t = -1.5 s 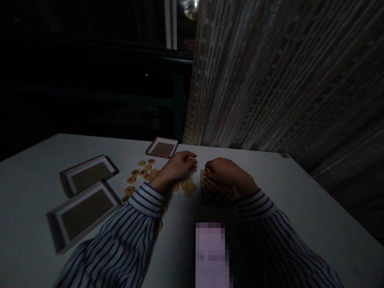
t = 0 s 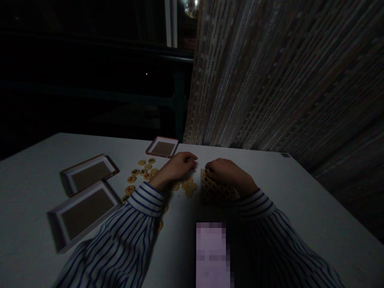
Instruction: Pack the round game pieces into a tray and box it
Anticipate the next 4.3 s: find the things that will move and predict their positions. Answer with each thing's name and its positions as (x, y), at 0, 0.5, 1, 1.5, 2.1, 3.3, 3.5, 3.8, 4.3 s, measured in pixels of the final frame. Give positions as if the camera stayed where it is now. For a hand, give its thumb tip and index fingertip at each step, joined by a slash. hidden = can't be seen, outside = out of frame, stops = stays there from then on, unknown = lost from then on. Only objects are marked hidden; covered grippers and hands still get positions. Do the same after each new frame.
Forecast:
left hand: (196, 162)/(199, 161) (195, 162)/(199, 161) (195, 163)/(198, 162) (195, 163)/(198, 161) (195, 163)/(198, 162) (187, 151)/(188, 148) (183, 148)/(184, 146) (181, 147)/(182, 144) (167, 139)/(169, 138)
right hand: (209, 173)/(209, 172) (208, 173)/(209, 173) (211, 172)/(207, 172) (210, 173)/(207, 173) (210, 173)/(208, 173) (214, 159)/(211, 160) (214, 159)/(211, 159) (214, 158)/(211, 157) (211, 157)/(206, 154)

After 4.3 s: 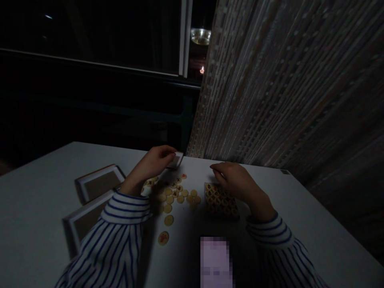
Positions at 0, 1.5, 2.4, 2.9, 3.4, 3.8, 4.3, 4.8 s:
round wooden game piece: hidden hidden (176, 178) (180, 175) (184, 170) (187, 166) (192, 166) (196, 167)
right hand: (216, 172)/(210, 169) (200, 172)/(197, 171) (203, 170)/(199, 169) (203, 169)/(200, 168) (204, 170)/(201, 168) (205, 168)/(202, 168) (209, 171)/(205, 168) (216, 172)/(212, 169)

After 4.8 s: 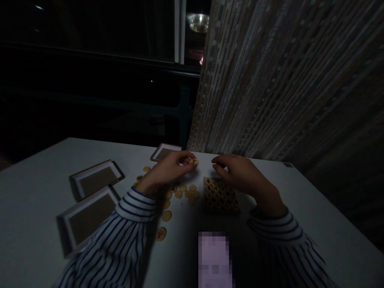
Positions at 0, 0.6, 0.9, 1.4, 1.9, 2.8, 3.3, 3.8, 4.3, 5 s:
round wooden game piece: (194, 162) (199, 163) (201, 164) (204, 164) (205, 164) (207, 163) stops
left hand: (198, 165)/(197, 162) (200, 168)/(203, 159) (202, 168)/(203, 160) (206, 169)/(206, 163) (208, 168)/(206, 163) (210, 168)/(208, 164) (208, 167)/(207, 163) (207, 164)/(206, 162) stops
right hand: (216, 165)/(212, 163) (215, 165)/(211, 164) (213, 165)/(209, 166) (210, 165)/(208, 166) (210, 164)/(207, 164) (212, 164)/(206, 162) (212, 165)/(209, 163) (213, 166)/(208, 161) (213, 168)/(205, 158) (213, 170)/(208, 162)

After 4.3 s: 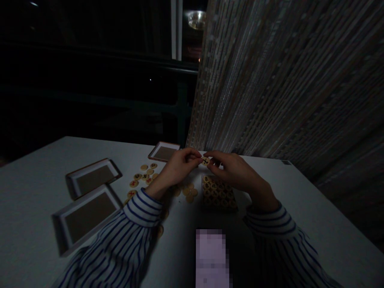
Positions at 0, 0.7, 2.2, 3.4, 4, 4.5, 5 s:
round wooden game piece: (206, 161) (206, 162) (208, 165) (216, 176) stops
left hand: (204, 160)/(202, 158) (205, 161)/(203, 159) (206, 165)/(206, 159) (201, 169)/(202, 164) (200, 171)/(201, 167) stops
right hand: (211, 165)/(203, 156) (210, 167)/(205, 159) (210, 171)/(205, 163) (218, 180)/(216, 177) stops

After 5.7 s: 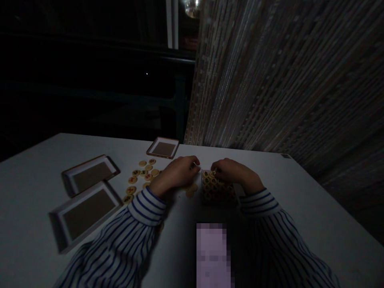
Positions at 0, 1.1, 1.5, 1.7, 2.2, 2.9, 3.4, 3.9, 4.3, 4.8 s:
round wooden game piece: hidden hidden hidden hidden hidden hidden hidden (176, 167) (179, 160) (189, 155)
left hand: (200, 168)/(200, 166) (200, 168)/(199, 166) (191, 159)/(191, 159) (183, 153)/(183, 156) (177, 150)/(176, 154) (178, 162)/(174, 164) (177, 169)/(176, 168) (176, 167)/(176, 168) (180, 162)/(180, 158) (191, 158)/(192, 150)
right hand: (218, 174)/(212, 171) (218, 174)/(212, 173) (217, 165)/(215, 166) (215, 162)/(213, 162) (214, 158)/(212, 160) (211, 159)/(210, 161) stops

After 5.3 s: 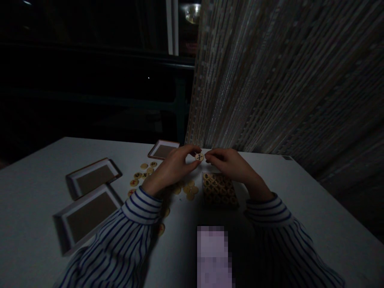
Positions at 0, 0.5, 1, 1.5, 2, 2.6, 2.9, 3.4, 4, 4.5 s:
round wooden game piece: (200, 157) (203, 157) (204, 159) (204, 158) (204, 156) (206, 156) (207, 157) (204, 158) (206, 156) (207, 160)
left hand: (200, 161)/(201, 152) (204, 161)/(205, 152) (203, 156)/(203, 153) (202, 154)/(201, 152) (203, 154)/(202, 150) (205, 157)/(205, 155) (205, 157)/(206, 156) (204, 156)/(204, 153) (206, 156)/(205, 155) (204, 159)/(205, 156)
right hand: (209, 157)/(203, 159) (206, 156)/(202, 162) (207, 159)/(203, 161) (207, 159)/(202, 160) (208, 157)/(204, 160) (210, 153)/(205, 156) (210, 154)/(206, 156) (209, 157)/(205, 157) (207, 162)/(203, 154) (210, 165)/(206, 157)

